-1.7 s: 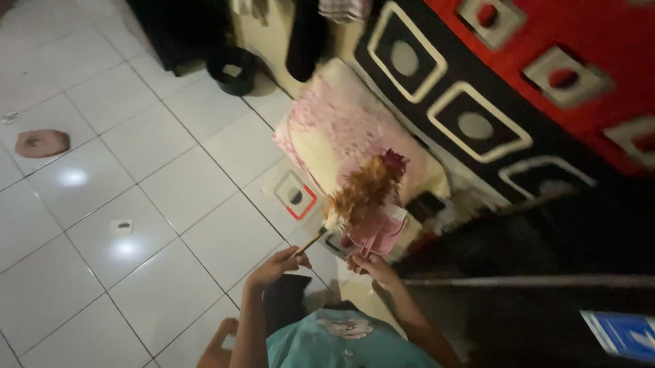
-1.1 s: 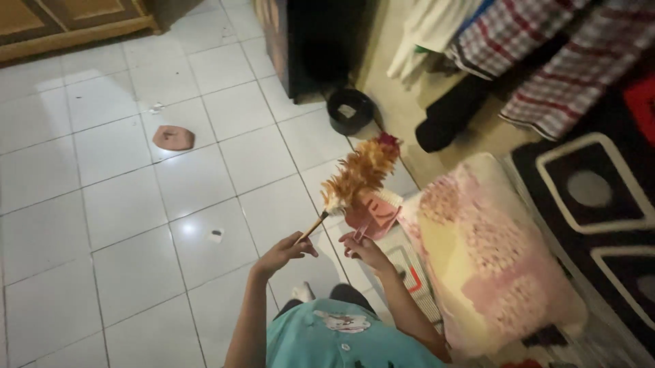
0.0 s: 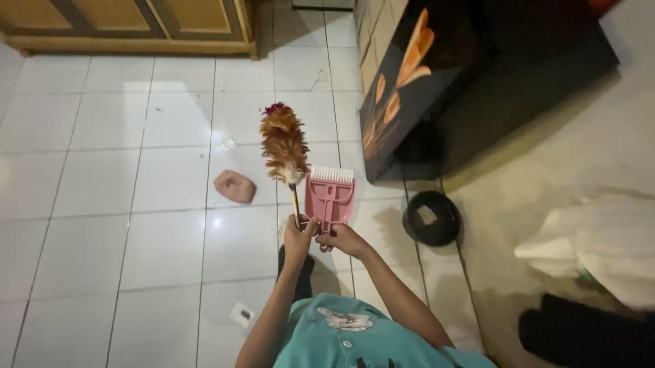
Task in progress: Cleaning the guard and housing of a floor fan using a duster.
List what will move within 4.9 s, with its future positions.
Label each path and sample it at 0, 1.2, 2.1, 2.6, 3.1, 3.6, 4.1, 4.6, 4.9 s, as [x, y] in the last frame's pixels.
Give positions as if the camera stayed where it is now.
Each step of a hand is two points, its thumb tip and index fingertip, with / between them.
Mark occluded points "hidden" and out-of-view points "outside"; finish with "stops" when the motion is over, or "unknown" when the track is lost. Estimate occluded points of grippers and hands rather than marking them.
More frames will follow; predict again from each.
brown feather duster: [285, 151] outside outside outside outside outside outside outside outside
pink dustpan with clipped-in brush: [330, 198] outside outside outside outside outside outside outside outside
left hand: [314, 218]/[307, 220] outside outside outside outside outside outside outside outside
right hand: [317, 238]/[315, 237] outside outside outside outside outside outside outside outside

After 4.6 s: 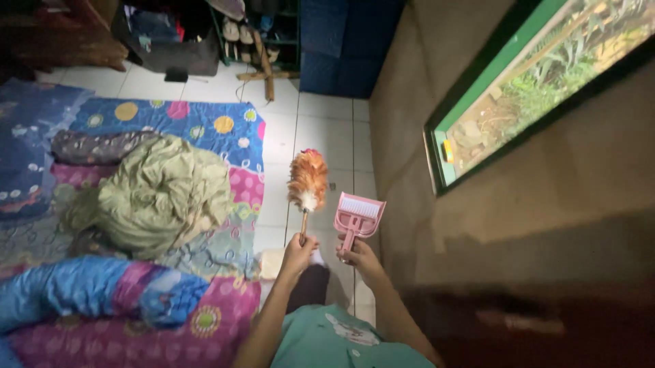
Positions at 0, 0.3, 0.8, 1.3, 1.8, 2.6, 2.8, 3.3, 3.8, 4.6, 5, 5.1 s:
brown feather duster: [307, 186] [305, 124] [281, 73] [248, 17] outside outside outside outside outside outside outside outside
pink dustpan with clipped-in brush: [357, 218] [350, 141] [321, 70] [288, 4] outside outside outside outside outside [224, 1] outside outside
left hand: [313, 236]/[313, 239] [316, 168]/[313, 171] [297, 109]/[296, 114] [273, 50]/[273, 56] [255, 25]/[254, 31] [228, 18]/[230, 30] [222, 16]/[226, 29] [228, 1]/[232, 19] [235, 1]/[241, 13] [243, 9]/[249, 18] [246, 3]/[252, 14] [247, 4]/[251, 15]
right hand: [342, 252]/[340, 238] [339, 168]/[335, 159] [316, 92]/[311, 88] [290, 28]/[284, 27] [267, 7]/[264, 8] outside/[232, 2] outside/[226, 4] outside outside outside outside outside

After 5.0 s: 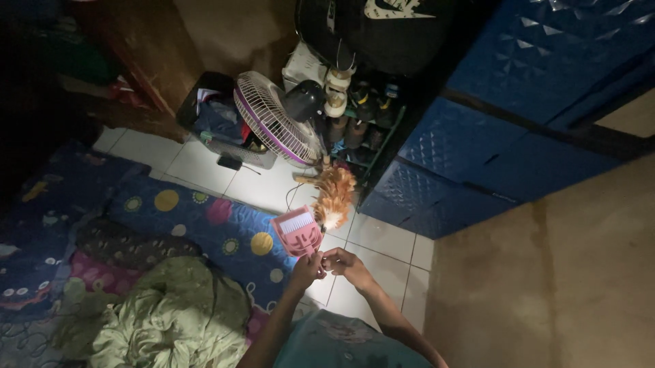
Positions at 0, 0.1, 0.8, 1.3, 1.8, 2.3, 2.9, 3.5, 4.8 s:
brown feather duster: [334, 199] [335, 200] [326, 207] [296, 200] [306, 190] [314, 162] [288, 70] [255, 54] [246, 67]
pink dustpan with clipped-in brush: [298, 232] [299, 232] [290, 237] [258, 234] [256, 230] [265, 210] [260, 125] [247, 112] [246, 123]
floor fan with white and purple guard: [286, 114] [286, 114] [286, 114] [286, 114] [286, 114] [286, 114] [286, 114] [286, 114] [290, 99]
left hand: [322, 252]/[324, 265] [323, 252]/[324, 265] [313, 257]/[316, 269] [284, 253]/[286, 261] [277, 258]/[280, 255] [290, 236]/[291, 225] [290, 134]/[299, 139] [277, 113]/[281, 120] [277, 123]/[282, 134]
right hand: [331, 266]/[323, 257] [330, 265]/[323, 257] [325, 264]/[318, 257] [297, 258]/[290, 254] [278, 247]/[273, 246] [287, 223]/[284, 222] [312, 137]/[305, 136] [314, 103]/[314, 101] [306, 92]/[309, 91]

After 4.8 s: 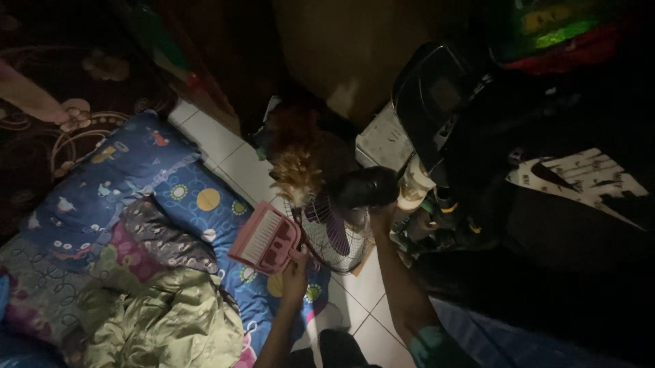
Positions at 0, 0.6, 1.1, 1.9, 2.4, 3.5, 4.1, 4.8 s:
brown feather duster: [295, 164] [293, 171] [273, 178] [257, 212] [211, 272] outside outside [404, 355]
pink dustpan with clipped-in brush: [267, 239] [263, 251] [244, 261] [205, 307] [150, 360] outside outside outside
floor fan with white and purple guard: [340, 204] [329, 211] [323, 228] [304, 307] [281, 361] outside outside outside
left hand: [303, 254]/[307, 262] [300, 263]/[302, 278] [283, 269]/[286, 274] [246, 332]/[252, 333] outside outside outside outside
right hand: [362, 206]/[367, 203] [387, 219]/[391, 213] [401, 257]/[404, 251] [339, 282]/[343, 276] [339, 320]/[339, 315] outside outside outside

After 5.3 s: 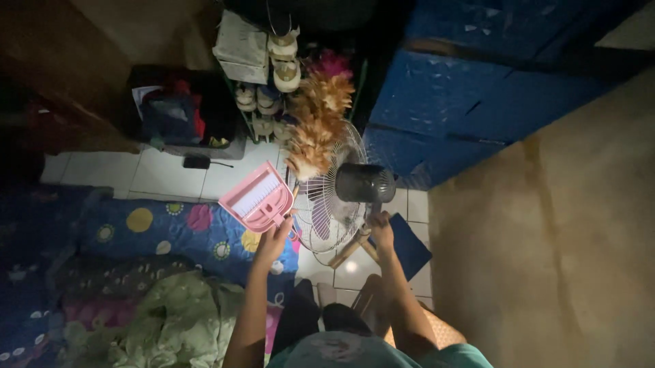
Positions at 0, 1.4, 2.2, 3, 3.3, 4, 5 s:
brown feather duster: [317, 125] [357, 185] [373, 241] [374, 188] [402, 227] [352, 187] [335, 174]
pink dustpan with clipped-in brush: [258, 199] [275, 216] [294, 210] [301, 215] [302, 213] [300, 213] [293, 215]
left hand: [292, 221]/[293, 212] [298, 235]/[301, 224] [309, 233]/[311, 222] [311, 236]/[313, 229] stops
right hand: [368, 217]/[370, 212] [368, 241]/[374, 233] [401, 286]/[404, 280] [399, 248]/[401, 229] [419, 257]/[415, 255] [378, 250]/[379, 229] [360, 242]/[364, 217]

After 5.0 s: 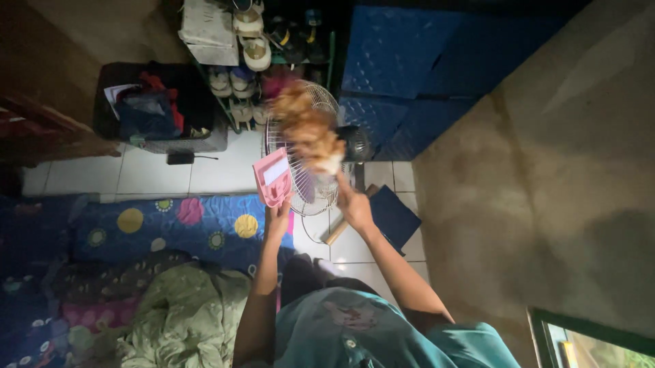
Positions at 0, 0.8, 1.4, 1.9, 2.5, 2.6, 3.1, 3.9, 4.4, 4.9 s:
brown feather duster: [307, 131] [299, 155] [322, 168] [295, 142] [320, 105] [318, 106] [335, 182] [353, 203] [327, 144] [297, 158]
pink dustpan with clipped-in brush: [273, 178] [272, 176] [268, 176] [266, 176] [275, 177] [277, 177] [274, 179] [274, 176] [267, 182] [253, 181]
left hand: [289, 197]/[291, 191] [287, 195]/[289, 190] [286, 196]/[289, 189] [283, 197]/[287, 190] [288, 198]/[292, 192] [290, 198]/[293, 192] [290, 198]/[292, 192] [290, 197]/[293, 190] [285, 202]/[286, 196] [274, 197]/[282, 195]
right hand: [339, 194]/[340, 169] [329, 213]/[331, 194] [334, 226]/[336, 211] [321, 205]/[320, 184] [330, 149]/[329, 138] [329, 155]/[329, 139] [355, 233]/[356, 218] [372, 247]/[373, 237] [344, 198]/[347, 185] [335, 208]/[335, 194]

